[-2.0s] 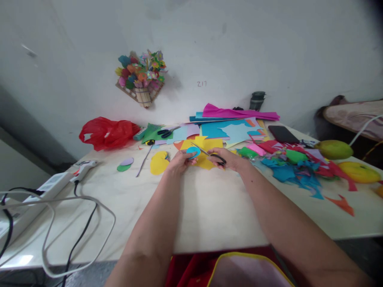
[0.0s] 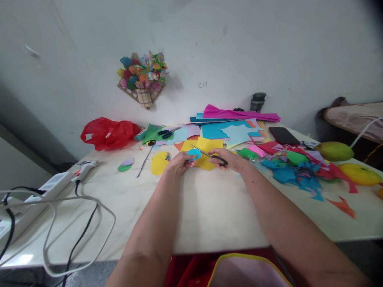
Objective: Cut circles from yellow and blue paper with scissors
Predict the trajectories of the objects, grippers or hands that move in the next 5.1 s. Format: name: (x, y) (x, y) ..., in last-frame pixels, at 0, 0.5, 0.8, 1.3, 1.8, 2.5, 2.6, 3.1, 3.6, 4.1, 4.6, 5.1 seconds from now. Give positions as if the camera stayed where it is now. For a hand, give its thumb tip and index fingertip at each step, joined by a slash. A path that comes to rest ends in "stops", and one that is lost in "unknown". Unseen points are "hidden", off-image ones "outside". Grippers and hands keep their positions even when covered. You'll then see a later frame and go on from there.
black-handled scissors: (211, 156) (212, 157) (213, 157) (216, 157) (213, 158) (214, 165) (214, 165) (214, 165) (214, 165) (212, 162) (220, 151) (218, 151)
blue paper circle: (194, 155) (194, 155) (193, 155) (191, 152) (187, 148) (202, 155) (204, 156) (205, 155) (203, 153) (191, 149) stops
left hand: (197, 157)/(195, 158) (196, 157)/(194, 156) (196, 158)/(194, 156) (194, 154)/(192, 154) (193, 146)/(190, 149) (207, 156)/(205, 149) (209, 158)/(207, 147) (209, 154)/(207, 154) (208, 150)/(206, 155) (195, 145)/(194, 149) (193, 145)/(191, 147) (194, 146)/(191, 147)
right hand: (207, 162)/(207, 157) (208, 162)/(207, 157) (207, 163)/(207, 158) (213, 161)/(215, 164) (211, 165)/(215, 162) (207, 146)/(209, 153) (205, 150)/(209, 154) (204, 152)/(209, 152) unknown

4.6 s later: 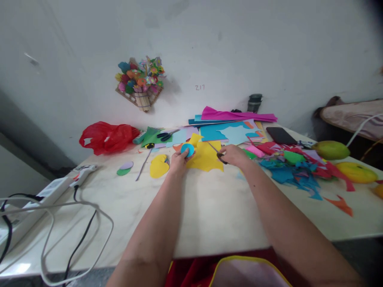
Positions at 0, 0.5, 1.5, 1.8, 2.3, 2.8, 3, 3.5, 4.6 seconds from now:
black-handled scissors: (218, 152) (216, 153) (211, 158) stops
blue paper circle: (187, 151) (189, 151) (196, 155) (196, 155) stops
left hand: (191, 147)/(189, 149) (192, 148)/(190, 149) (199, 153)/(198, 155) (199, 153)/(199, 155) (199, 153)/(197, 154) (198, 153)/(198, 154) (197, 153)/(196, 154) stops
right hand: (220, 159)/(217, 155) (214, 153)/(216, 158) (207, 158)/(210, 162) (206, 158)/(210, 162) (205, 157)/(208, 162) (206, 159)/(210, 163) stops

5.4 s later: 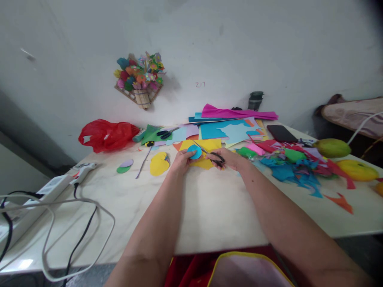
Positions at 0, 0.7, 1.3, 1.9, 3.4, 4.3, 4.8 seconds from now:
yellow paper sheet: (203, 151) (204, 152) (203, 152) (204, 152) (204, 153) (194, 151) (194, 151)
right hand: (204, 158)/(211, 162) (204, 157)/(210, 163) (204, 157)/(211, 162) (203, 158)/(211, 162) (203, 158)/(212, 162) (204, 159)/(209, 161) (209, 165)/(209, 160)

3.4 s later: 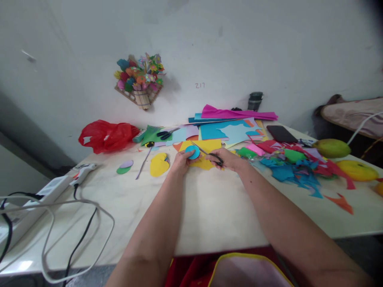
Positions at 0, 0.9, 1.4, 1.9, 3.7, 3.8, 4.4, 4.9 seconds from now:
black-handled scissors: (209, 155) (209, 158) (207, 161) stops
blue paper circle: (192, 152) (190, 151) (194, 151) (202, 154) (201, 158) stops
yellow paper sheet: (203, 153) (194, 152) stops
yellow paper circle: hidden hidden hidden (200, 162) (163, 158) stops
left hand: (196, 151)/(195, 151) (194, 148)/(194, 152) (198, 149)/(193, 151) (208, 152)/(201, 157) (163, 150)/(162, 152) unknown
right hand: (203, 159)/(212, 163) (204, 160)/(209, 161) (209, 166)/(209, 160) (203, 149)/(208, 153) (204, 154)/(207, 157) (204, 154)/(206, 158) stops

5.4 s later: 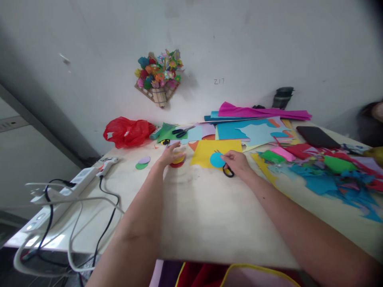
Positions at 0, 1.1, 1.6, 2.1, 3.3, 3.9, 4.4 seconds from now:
blue paper circle: (218, 160) (229, 149) (229, 152) (219, 163) (233, 149) (223, 155) (223, 154)
yellow paper sheet: (212, 151) (212, 151) (216, 155) (217, 150) hidden (217, 142) (218, 144)
left hand: (185, 153)/(182, 144) (181, 140)/(182, 143) (201, 158)/(197, 152) (209, 151)/(205, 152) unknown
right hand: (218, 155)/(224, 160) (232, 145)/(235, 151) (234, 148)/(237, 153) (221, 158)/(223, 161) (233, 145)/(236, 149) (224, 151)/(229, 153) (226, 151)/(229, 152)

